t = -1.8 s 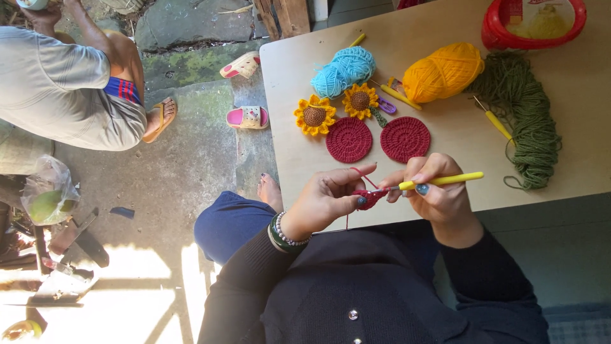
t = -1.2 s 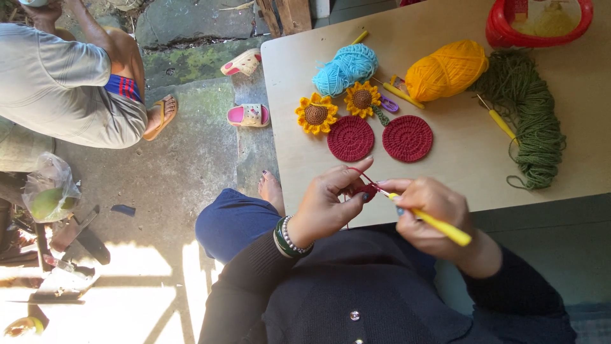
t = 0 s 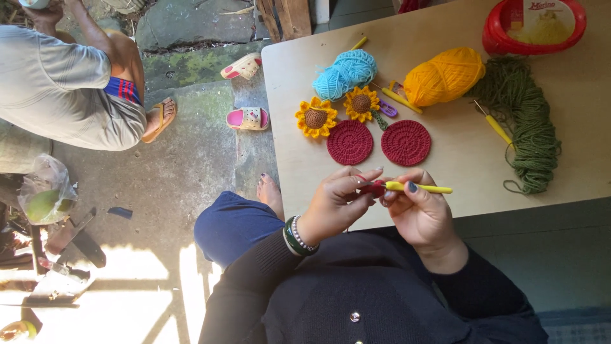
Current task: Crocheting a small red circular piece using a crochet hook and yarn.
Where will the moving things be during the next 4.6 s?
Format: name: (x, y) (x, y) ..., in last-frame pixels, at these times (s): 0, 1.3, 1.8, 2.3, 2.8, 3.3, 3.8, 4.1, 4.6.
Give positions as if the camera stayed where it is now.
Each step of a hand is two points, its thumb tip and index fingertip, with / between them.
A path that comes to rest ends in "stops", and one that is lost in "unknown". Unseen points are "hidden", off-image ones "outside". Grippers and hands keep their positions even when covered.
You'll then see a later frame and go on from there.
yellow-handled crochet hook: (411, 187) (407, 180) (408, 180) (403, 178) (399, 186) (393, 186) (420, 198) (432, 208) (437, 217)
small unfinished red crochet piece: (372, 189) (366, 177) (370, 182) (363, 178) (364, 174) (364, 175) (363, 183) (364, 193) (363, 203)
left hand: (370, 194)/(377, 170) (370, 182)/(362, 147) (375, 192)/(369, 171) (370, 183)/(365, 146) (366, 177)/(349, 142) (364, 179)/(337, 144) (367, 189)/(341, 135) (371, 200)/(354, 142) (369, 210)/(369, 151)
right hand: (410, 186)/(403, 181) (403, 173)/(399, 168) (406, 174)/(400, 170) (398, 172)/(393, 168) (394, 180)/(390, 173) (392, 183)/(389, 175) (402, 202)/(400, 193) (410, 213)/(410, 206) (417, 220)/(414, 213)

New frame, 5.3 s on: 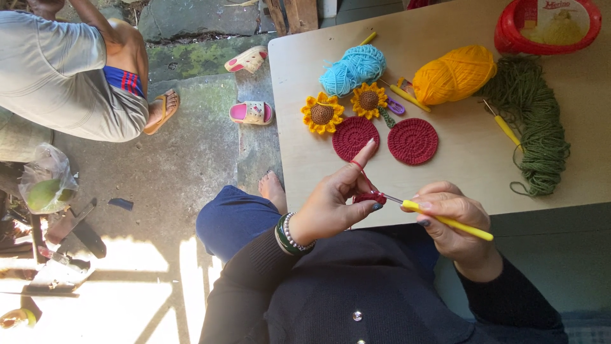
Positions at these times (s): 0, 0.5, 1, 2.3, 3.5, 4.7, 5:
yellow-handled crochet hook: (437, 217) (428, 213) (435, 204) (429, 202) (423, 202) stops
left hand: (378, 206)/(371, 142) (379, 196)/(368, 140) (377, 193)/(375, 148) (361, 186)/(370, 154) (379, 198)/(359, 141) (368, 187)/(354, 143) (364, 187)/(350, 144)
right hand: (417, 220)/(417, 210) (413, 210)/(410, 205) (426, 201)/(420, 196) (423, 198)/(418, 203) (409, 206)/(410, 198) stops

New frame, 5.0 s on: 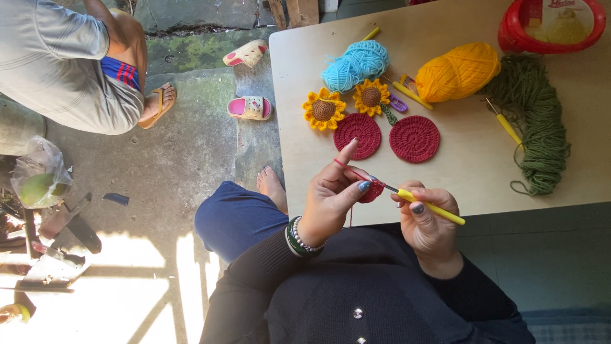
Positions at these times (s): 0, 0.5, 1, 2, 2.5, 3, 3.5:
yellow-handled crochet hook: (422, 203) (424, 205) (423, 210) (406, 223) (420, 199) (417, 198) (426, 203)
right hand: (410, 207)/(414, 195) (415, 210)/(416, 201) (412, 214)/(414, 206) (392, 221)/(396, 215) (415, 200)/(415, 187) (409, 198)/(408, 187) (421, 201)/(413, 196)

